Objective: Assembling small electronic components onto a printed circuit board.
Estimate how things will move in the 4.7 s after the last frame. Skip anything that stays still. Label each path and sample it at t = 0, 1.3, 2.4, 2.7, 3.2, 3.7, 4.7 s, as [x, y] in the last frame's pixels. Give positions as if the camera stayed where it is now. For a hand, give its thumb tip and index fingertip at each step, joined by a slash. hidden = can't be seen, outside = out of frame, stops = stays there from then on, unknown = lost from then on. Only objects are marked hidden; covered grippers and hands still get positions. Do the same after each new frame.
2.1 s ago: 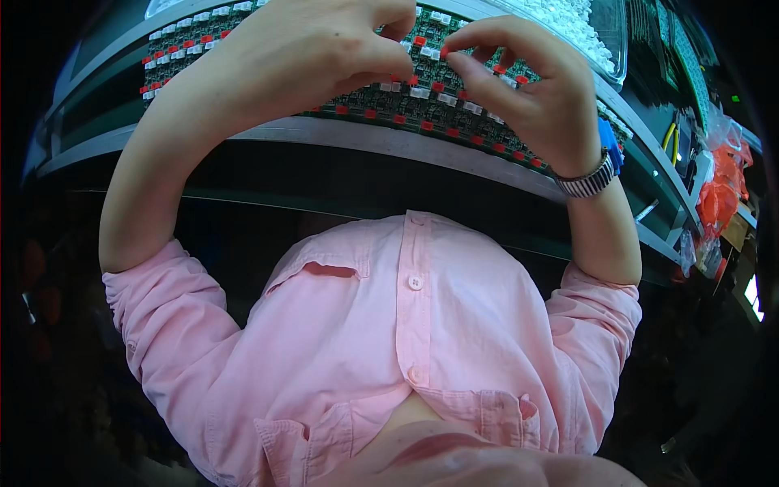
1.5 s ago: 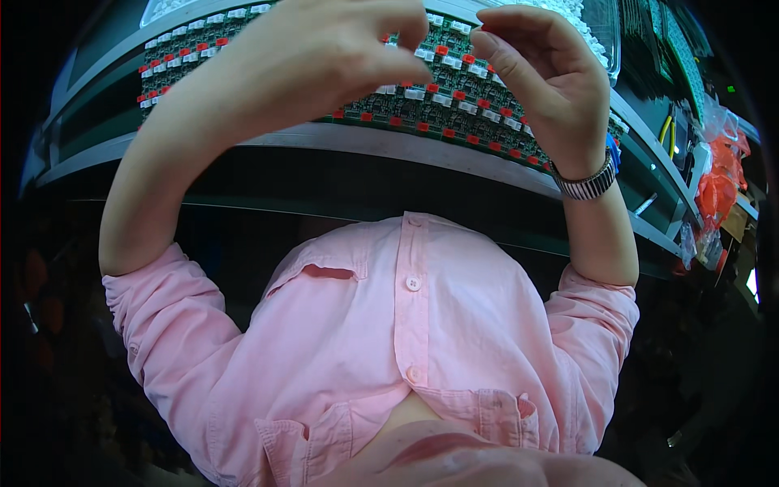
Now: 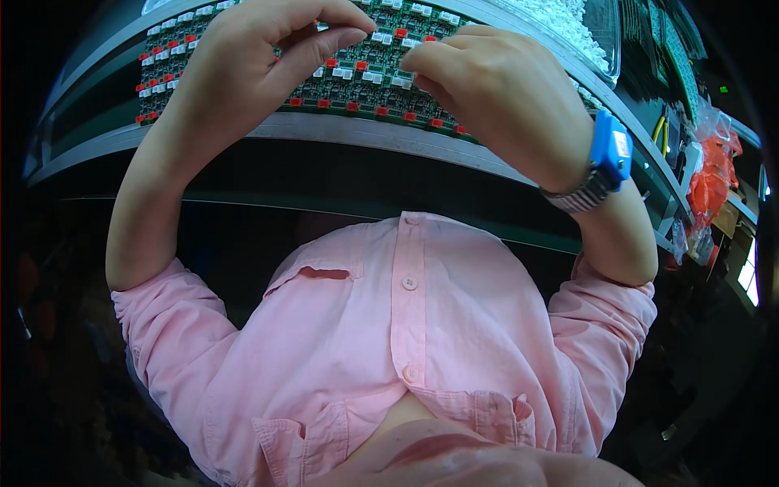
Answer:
green circuit board panel: [392, 68] [392, 68] [392, 68] [390, 37] [452, 62] [426, 66] [426, 66]
handful of white connectors: hidden hidden hidden hidden outside outside [190, 24]
left hand: [355, 44]/[374, 27] [374, 70]/[395, 64] [148, 108]/[143, 91] [172, 97]/[162, 76] [235, 110]/[222, 68] [230, 115]/[221, 76] [187, 130]/[179, 107]
right hand: [444, 76]/[417, 64] [509, 139]/[503, 118] outside outside outside outside [191, 17]/[210, 17]

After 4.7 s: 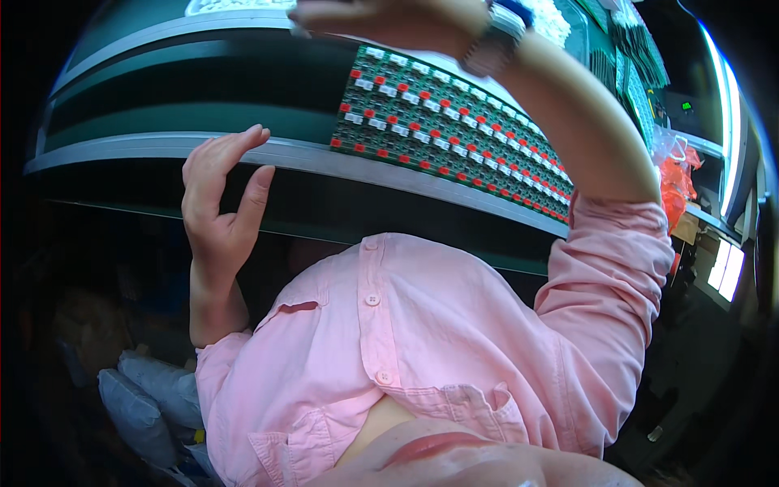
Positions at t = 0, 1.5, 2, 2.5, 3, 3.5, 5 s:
handful of white connectors: [299, 27] [496, 124] stops
handful of white connectors: hidden hidden hidden hidden hidden outside [622, 222]
left hand: [270, 170]/[264, 137] [270, 113]/[270, 105] [390, 123]/[419, 115] [403, 106]/[443, 96] outside outside [317, 136]/[298, 94]
right hand: [312, 19]/[324, 30] [600, 182]/[611, 176] [593, 180]/[594, 171] [558, 66]/[562, 60] outside outside [599, 193]/[608, 186]

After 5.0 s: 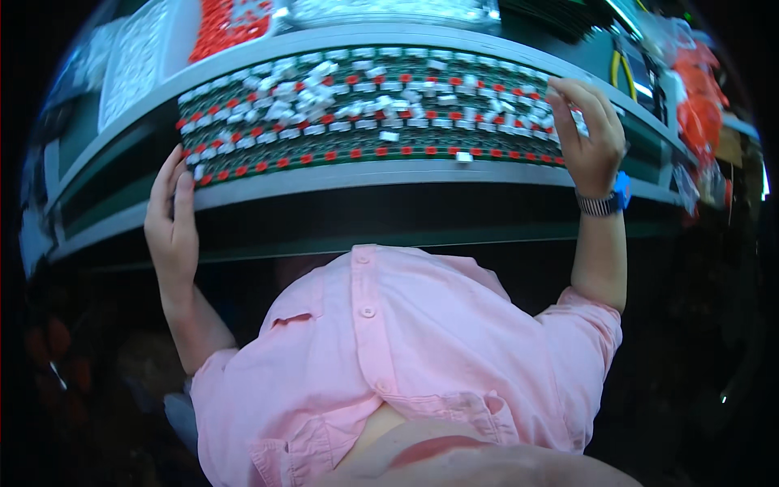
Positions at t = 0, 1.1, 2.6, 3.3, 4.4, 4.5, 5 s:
handful of white connectors: [575, 119] [429, 114] stops
small white connector: [198, 172] hidden [232, 167] hidden hidden hidden hidden
small white connector: hidden [288, 146] [295, 156] [313, 156] stops
left hand: [185, 177]/[180, 151] [191, 163]/[195, 134] [208, 179]/[218, 167] [215, 169]/[224, 153] [233, 148]/[230, 134] [225, 152]/[225, 139] [237, 169]/[240, 160]
right hand: [545, 97]/[550, 82] [277, 160]/[253, 138] [288, 151]/[276, 145] [270, 135]/[262, 121] [314, 150]/[289, 146] [307, 165]/[279, 157] [286, 115]/[287, 110]

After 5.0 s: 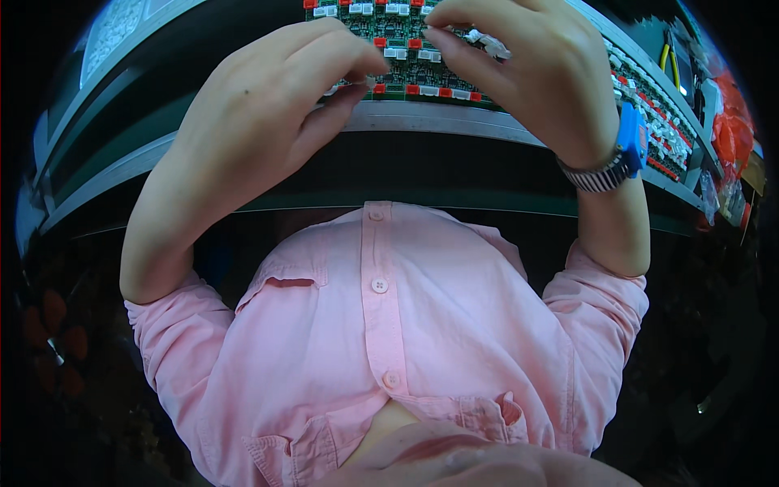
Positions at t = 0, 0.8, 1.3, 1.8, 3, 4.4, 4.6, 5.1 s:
left hand: [351, 95]/[368, 83] [347, 91]/[378, 77] [380, 2]/[392, 3] [417, 49]/[410, 44] [363, 96]/[383, 87] [396, 44]/[418, 33] [402, 41]/[420, 26] [383, 27]/[394, 12]
right hand: [439, 40]/[444, 34] [475, 111]/[463, 88] [511, 116]/[502, 91] [491, 115]/[475, 91] [546, 93]/[539, 51] [519, 133]/[516, 122] [507, 133]/[496, 116] [518, 105]/[511, 84]

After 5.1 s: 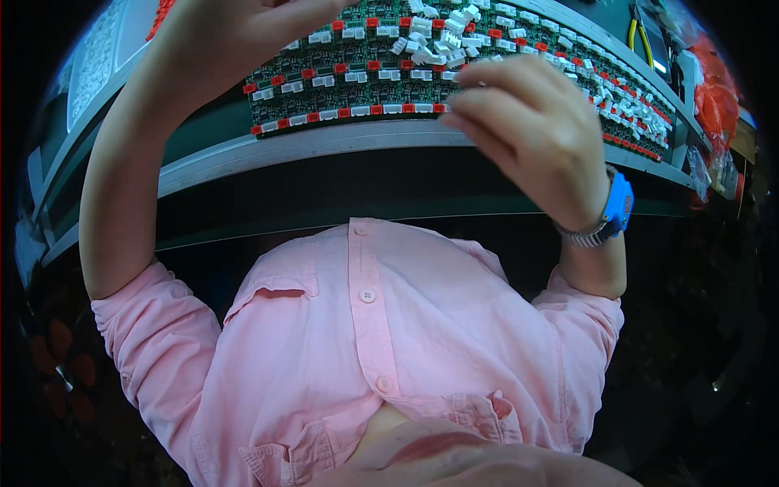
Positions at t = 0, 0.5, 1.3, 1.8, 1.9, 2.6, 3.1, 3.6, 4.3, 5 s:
left hand: [325, 32]/[335, 16] [348, 27]/[360, 14] [342, 37]/[347, 31] [379, 29]/[381, 24] [394, 44]/[396, 36] [308, 29]/[326, 7] [320, 29]/[344, 5] [318, 32]/[335, 15] [427, 43]/[425, 37] [254, 37]/[265, 10]
right hand: [466, 91]/[453, 68] [441, 29]/[431, 12] [464, 39]/[453, 8] [476, 28]/[470, 7] [477, 21]/[468, 0] [390, 29]/[388, 22] [395, 23]/[401, 22] [437, 38]/[433, 32] [512, 6]/outside [338, 21]/[331, 14]

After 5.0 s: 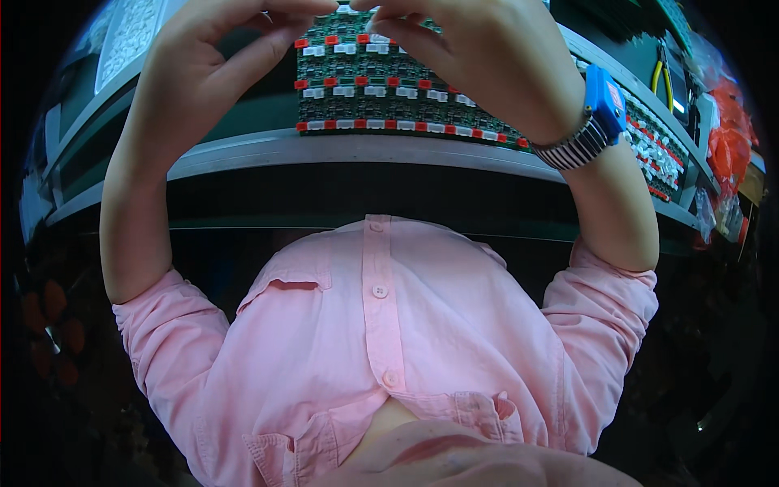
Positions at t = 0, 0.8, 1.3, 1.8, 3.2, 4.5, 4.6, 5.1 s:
left hand: [308, 35]/[324, 8] [291, 39]/[307, 19] [316, 39]/[329, 24] [307, 44]/[306, 39] [464, 81]/[473, 76] [404, 87]/[413, 76] [397, 90]/[405, 80] [475, 102]/[475, 89]
right hand: [394, 30]/[388, 21] [365, 42]/[372, 38] [480, 81]/[497, 77] [478, 89]/[486, 77] [546, 74]/[548, 62] [489, 54]/[490, 41] [507, 53]/[507, 36] [560, 73]/[565, 49]

